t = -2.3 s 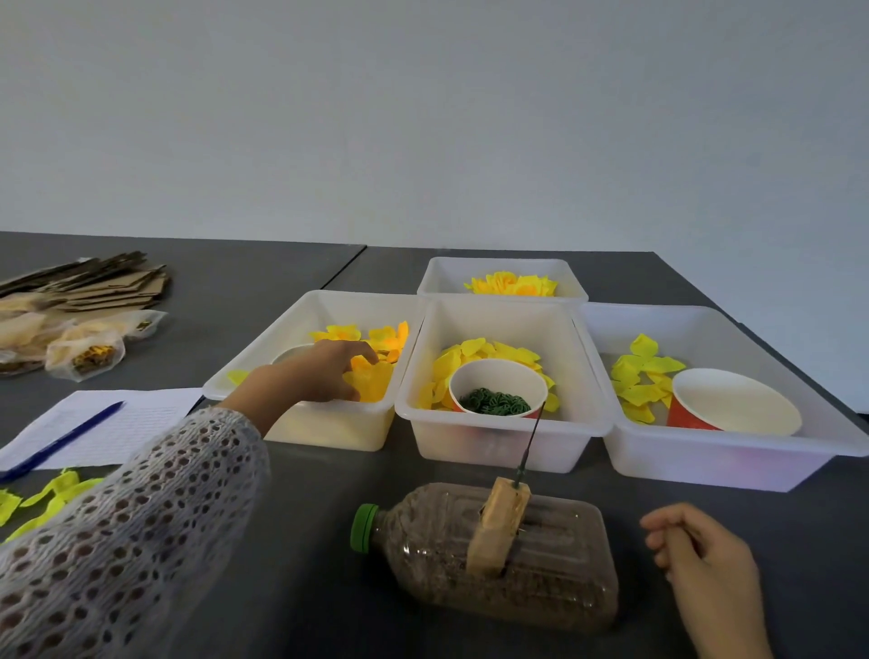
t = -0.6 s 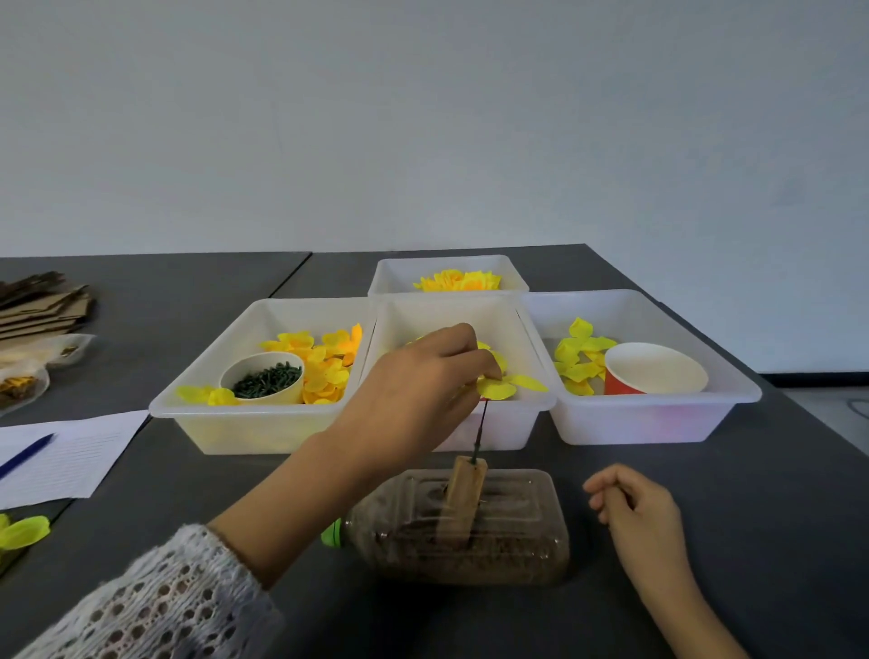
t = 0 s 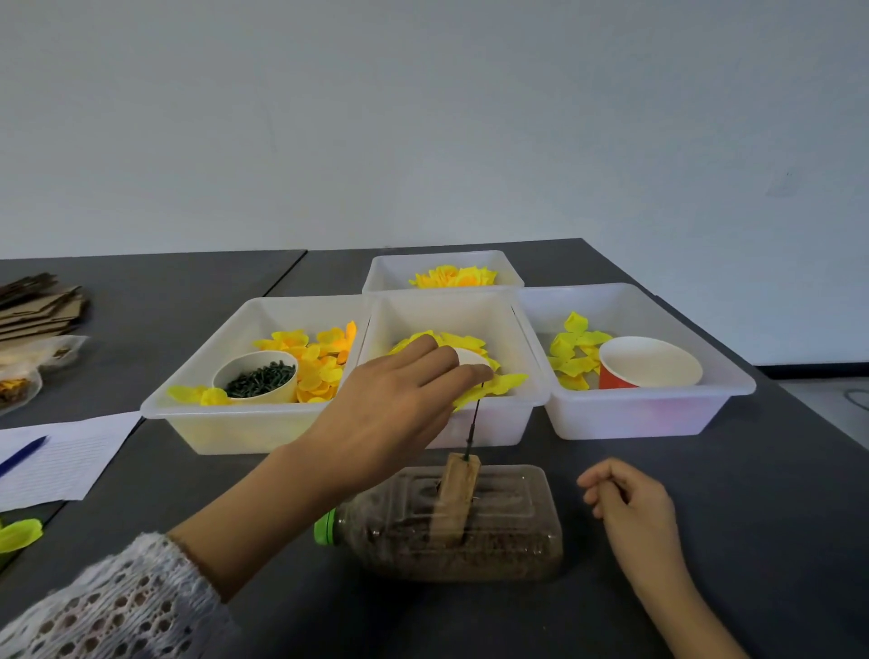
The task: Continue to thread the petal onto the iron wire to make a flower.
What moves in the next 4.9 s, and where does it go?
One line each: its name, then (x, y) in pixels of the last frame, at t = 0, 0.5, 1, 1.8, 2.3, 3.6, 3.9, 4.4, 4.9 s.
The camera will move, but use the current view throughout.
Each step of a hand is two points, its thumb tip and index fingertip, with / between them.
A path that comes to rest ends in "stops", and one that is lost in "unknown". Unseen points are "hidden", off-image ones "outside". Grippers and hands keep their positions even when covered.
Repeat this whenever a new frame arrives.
small yellow fabric petal: (486, 387) (482, 443) (479, 467) (477, 457) (476, 452) (478, 451) (478, 451) (478, 451) (480, 460)
small green plastic flower cap: hidden hidden hidden hidden hidden (479, 377) (481, 381) (467, 429) (468, 447)
left hand: (444, 402)/(481, 369) (456, 445)/(492, 409) (452, 472)/(489, 430) (490, 432)/(504, 447) (510, 435)/(483, 468) (493, 438)/(467, 467) (494, 437)/(465, 464) (495, 439)/(465, 465) (511, 467)/(485, 463)
right hand: (598, 487)/(580, 489) (601, 488)/(579, 490) (601, 486)/(580, 488) (601, 481)/(581, 485) (441, 373)/(436, 378) (476, 365)/(463, 385) (476, 366)/(466, 388) (469, 383)/(479, 395) (457, 435)/(468, 442)

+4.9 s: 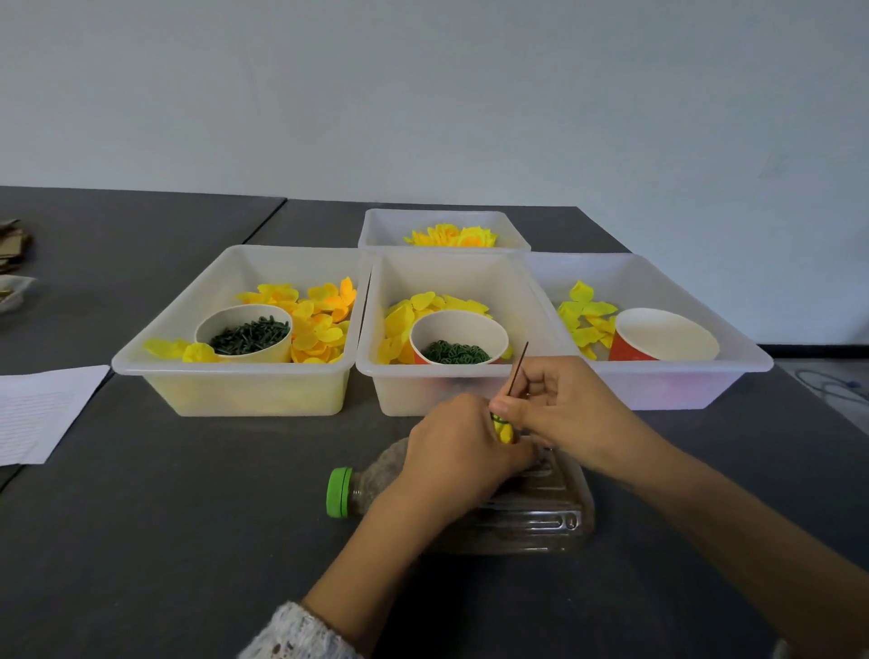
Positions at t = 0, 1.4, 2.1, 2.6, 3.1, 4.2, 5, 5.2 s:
rounded yellow four-lobed petal: hidden (456, 278) (521, 245) (529, 350) (533, 348) (504, 433) stops
rounded yellow four-lobed petal: hidden hidden hidden hidden hidden hidden (486, 305) (497, 270)
left hand: (540, 439)/(507, 433) (536, 433)/(490, 439) (549, 430)/(524, 391) (466, 323)/(475, 356) (471, 323)/(475, 363) (438, 386)/(449, 425) (441, 397)/(429, 431) (427, 375)/(437, 396)
right hand: (485, 404)/(500, 412) (469, 288)/(478, 296) (539, 251)/(541, 265) (536, 329)/(551, 358) (553, 344)/(538, 355) (496, 353)/(491, 337) (489, 290)/(497, 295) (507, 245)/(519, 267)

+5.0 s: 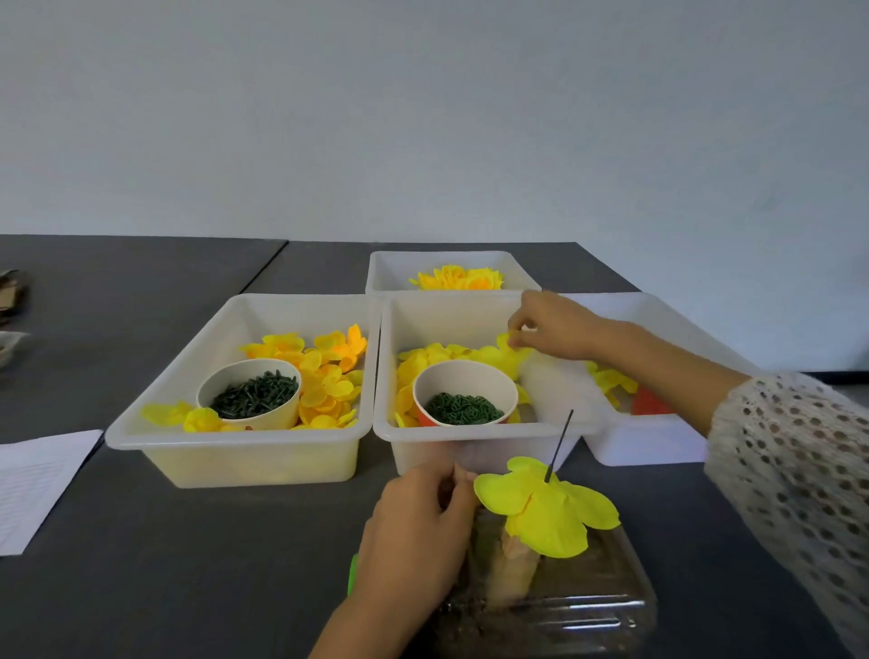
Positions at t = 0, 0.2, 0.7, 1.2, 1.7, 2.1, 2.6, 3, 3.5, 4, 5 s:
rounded yellow four-lobed petal: (505, 355) (522, 322) (591, 407) (576, 429) (575, 444) (553, 504) (562, 504) stops
pointed yellow four-lobed petal: hidden hidden hidden hidden hidden hidden hidden hidden hidden (587, 312) (617, 411)
pointed yellow four-lobed petal: hidden hidden hidden hidden hidden hidden hidden hidden hidden (620, 304) (746, 415)
left hand: (470, 465)/(458, 505) (456, 443)/(468, 467) (538, 392)/(555, 453) (499, 408)/(491, 464) (517, 420)/(505, 479) (498, 493)/(479, 550) (524, 440)/(512, 434) (577, 458)/(580, 474) (596, 447)/(586, 415) (560, 419)/(567, 398) (592, 406)/(599, 419)
right hand: (507, 338)/(515, 342) (529, 295)/(541, 317) (589, 350)/(561, 376) (580, 392)/(595, 417) (590, 406)/(606, 434) (567, 473)/(596, 507) (621, 373)/(614, 396) (606, 369)/(590, 325) (587, 370)/(576, 354) (607, 307)/(597, 297) (647, 392)/(640, 370)

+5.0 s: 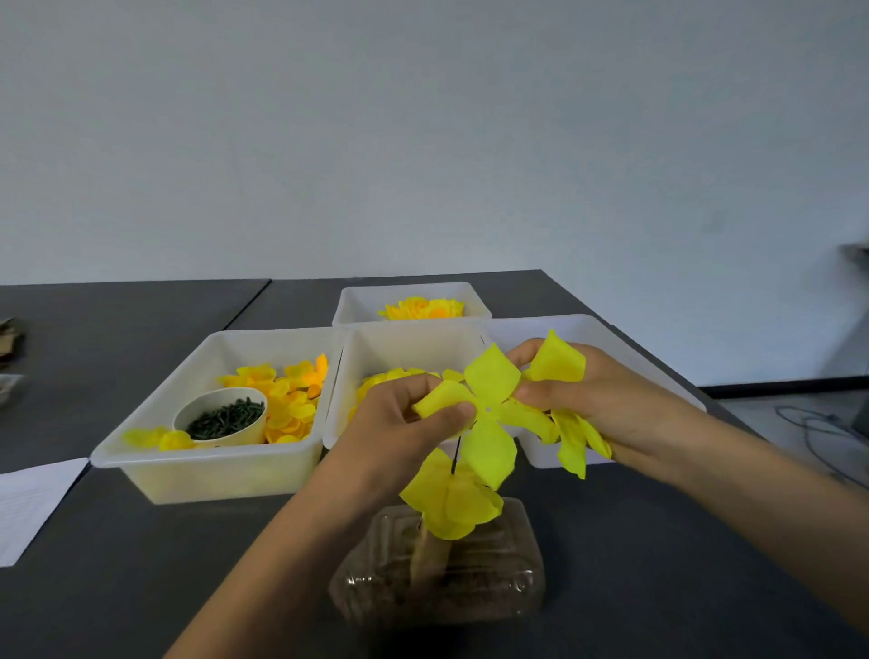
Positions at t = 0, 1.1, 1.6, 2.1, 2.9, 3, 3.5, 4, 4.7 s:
pointed yellow four-lobed petal: (486, 409) (465, 370) (445, 398) (467, 397) (465, 415) (465, 412) (458, 437) (452, 481) (453, 476)
pointed yellow four-lobed petal: (568, 405) (557, 537) stops
left hand: (467, 405)/(471, 415) (438, 377)/(452, 361) (398, 358)/(428, 402) (434, 382)/(445, 431) (416, 389)/(420, 452) (417, 388)/(412, 445) (417, 398)/(395, 446) (420, 456)/(402, 495) (377, 410)/(393, 450)
right hand: (511, 393)/(502, 376) (499, 413)/(505, 434) (485, 390)/(496, 413) (507, 378)/(495, 427) (500, 392)/(497, 442) (497, 386)/(500, 442) (492, 407)/(500, 445) (478, 476)/(507, 526) (553, 520)/(572, 515)

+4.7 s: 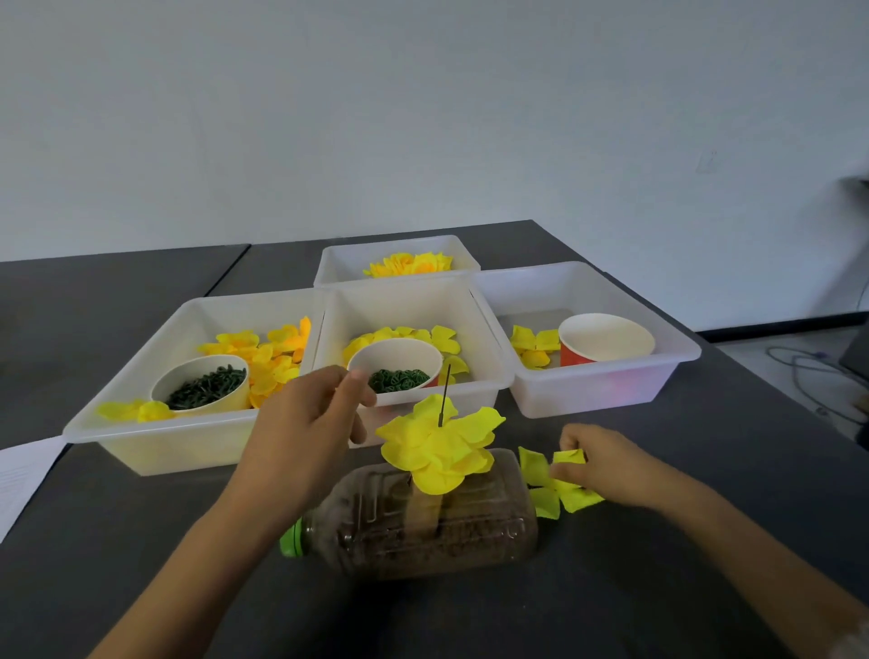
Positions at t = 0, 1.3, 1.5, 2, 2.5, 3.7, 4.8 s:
pointed yellow four-lobed petal: (557, 482) (567, 446) (550, 452) (552, 486) (573, 491) (442, 363) (450, 371)
left hand: (356, 368)/(375, 407) (385, 425)/(395, 487) (382, 424)/(389, 485) (381, 443)/(378, 488) (376, 411)/(391, 401) (372, 363)/(399, 438) (397, 372)/(394, 428)
right hand: (546, 468)/(565, 462) (525, 386)/(534, 421) (493, 392)/(491, 428) (476, 432)/(480, 454) (507, 410)/(524, 470) (458, 319)/(460, 325) (480, 338)/(491, 342)

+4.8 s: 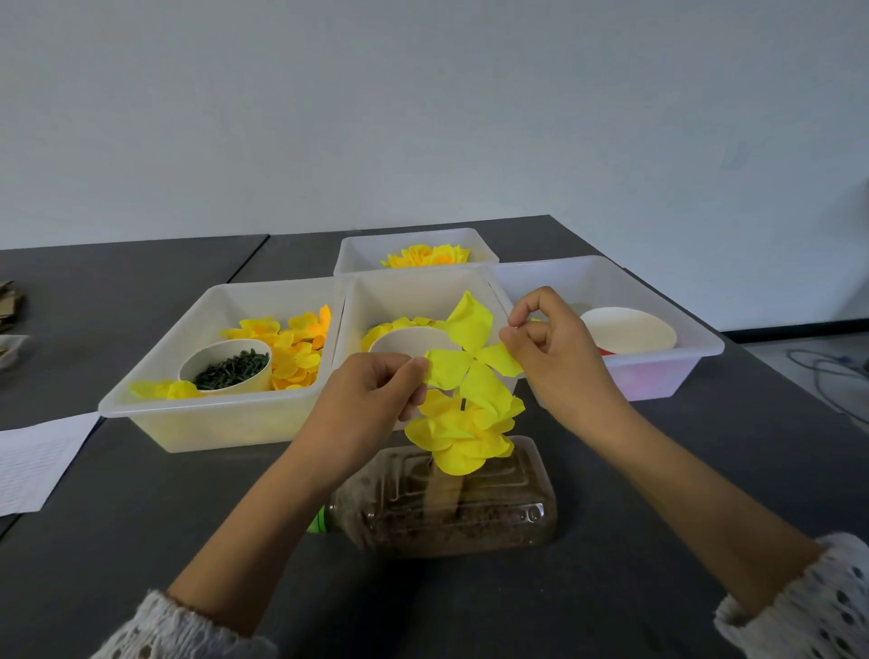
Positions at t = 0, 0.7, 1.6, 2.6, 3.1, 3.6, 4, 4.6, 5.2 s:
pointed yellow four-lobed petal: (474, 356) (468, 364) (475, 369) (466, 420) (463, 425) (464, 416) stops
pointed yellow four-lobed petal: hidden hidden hidden hidden hidden hidden (550, 336) (546, 333) (531, 304)
left hand: (422, 356)/(419, 409) (422, 358)/(419, 409) (423, 359)/(412, 412) (411, 406)/(399, 456) (420, 426)/(409, 478) (345, 374)/(363, 452) (285, 407)/(310, 448) (307, 416)/(317, 457) (288, 410)/(307, 446)
right hand: (503, 326)/(514, 329) (500, 331)/(509, 333) (504, 322)/(516, 327) (486, 376)/(497, 377) (484, 394)/(495, 400) (533, 340)/(521, 364) (558, 294)/(551, 292) (541, 308)/(537, 309) (560, 301)/(546, 288)

